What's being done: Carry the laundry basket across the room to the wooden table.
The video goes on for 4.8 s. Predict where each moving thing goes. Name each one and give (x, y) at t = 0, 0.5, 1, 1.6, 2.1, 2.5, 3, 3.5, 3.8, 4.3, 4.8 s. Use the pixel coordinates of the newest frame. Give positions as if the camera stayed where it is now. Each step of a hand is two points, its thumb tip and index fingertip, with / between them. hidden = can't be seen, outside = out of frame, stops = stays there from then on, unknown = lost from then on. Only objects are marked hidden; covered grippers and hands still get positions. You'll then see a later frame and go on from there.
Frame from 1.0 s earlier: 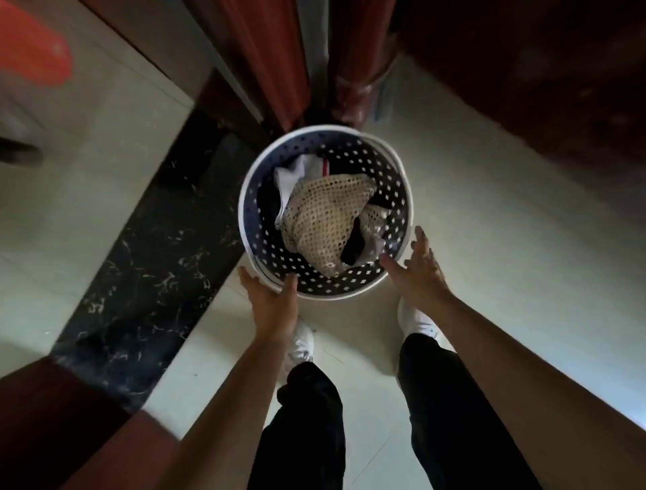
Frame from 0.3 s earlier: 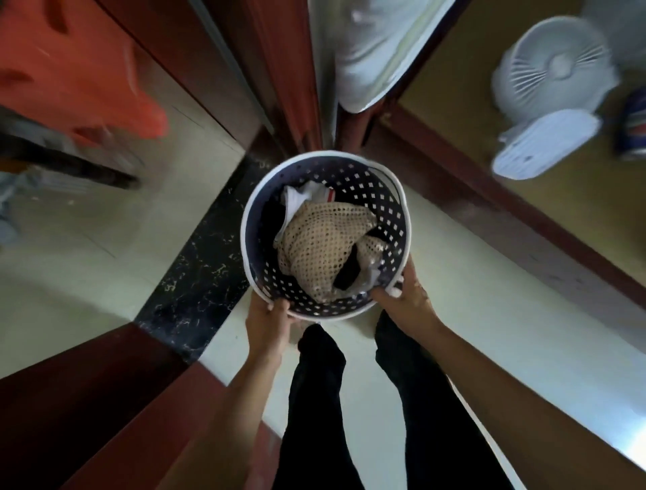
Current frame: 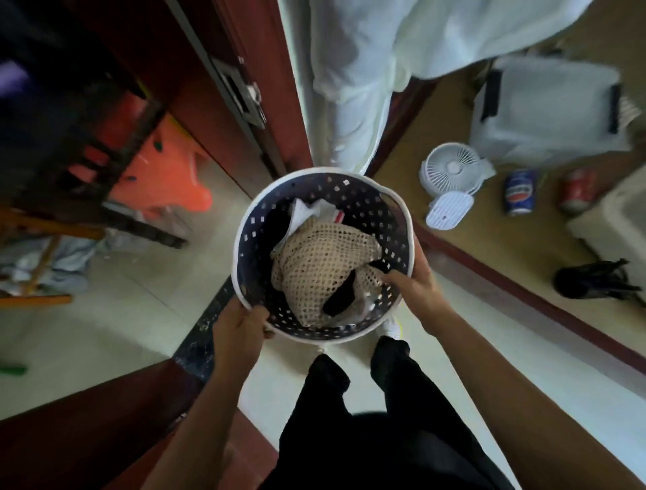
round perforated laundry basket with clothes: (323, 256) (351, 215) outside outside hidden hidden hidden hidden hidden hidden hidden
left hand: (266, 312)/(271, 299) (243, 245)/(242, 188) (558, 457)/outside outside unknown
right hand: (383, 280)/(398, 229) (465, 311)/(492, 217) outside unknown

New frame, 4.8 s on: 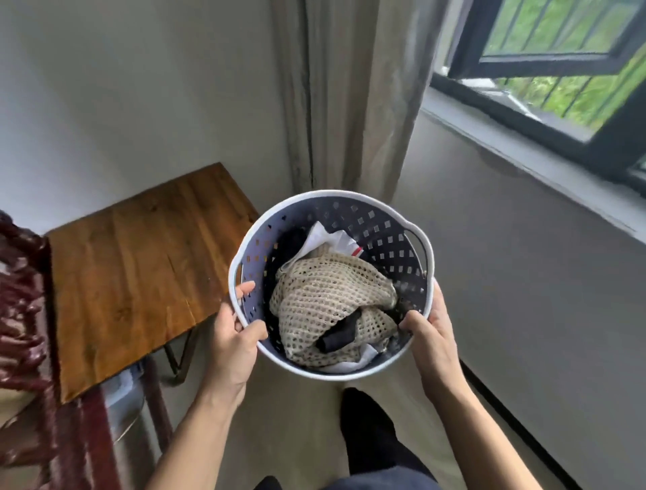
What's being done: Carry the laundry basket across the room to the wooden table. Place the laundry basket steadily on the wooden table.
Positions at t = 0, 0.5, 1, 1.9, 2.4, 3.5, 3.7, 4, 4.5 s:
round perforated laundry basket with clothes: (331, 285) (207, 197) (138, 203) (144, 202) (110, 184) (77, 188) (69, 191) (44, 185) (49, 188)
left hand: (265, 330)/(260, 286) (171, 246)/(149, 227) (105, 240)/(96, 223) (138, 235)/(101, 240) (94, 217)/(62, 219) (26, 205)/(0, 220) (59, 228)/(40, 222) (58, 216)/(13, 224) (57, 222)/(8, 224)
right hand: (404, 325)/(402, 273) (270, 197)/(254, 169) (190, 197)/(182, 179) (179, 197)/(196, 177) (152, 185)/(161, 167) (118, 184)/(126, 183) (116, 186)/(116, 184) (82, 183)/(98, 167) (95, 189)/(105, 169)

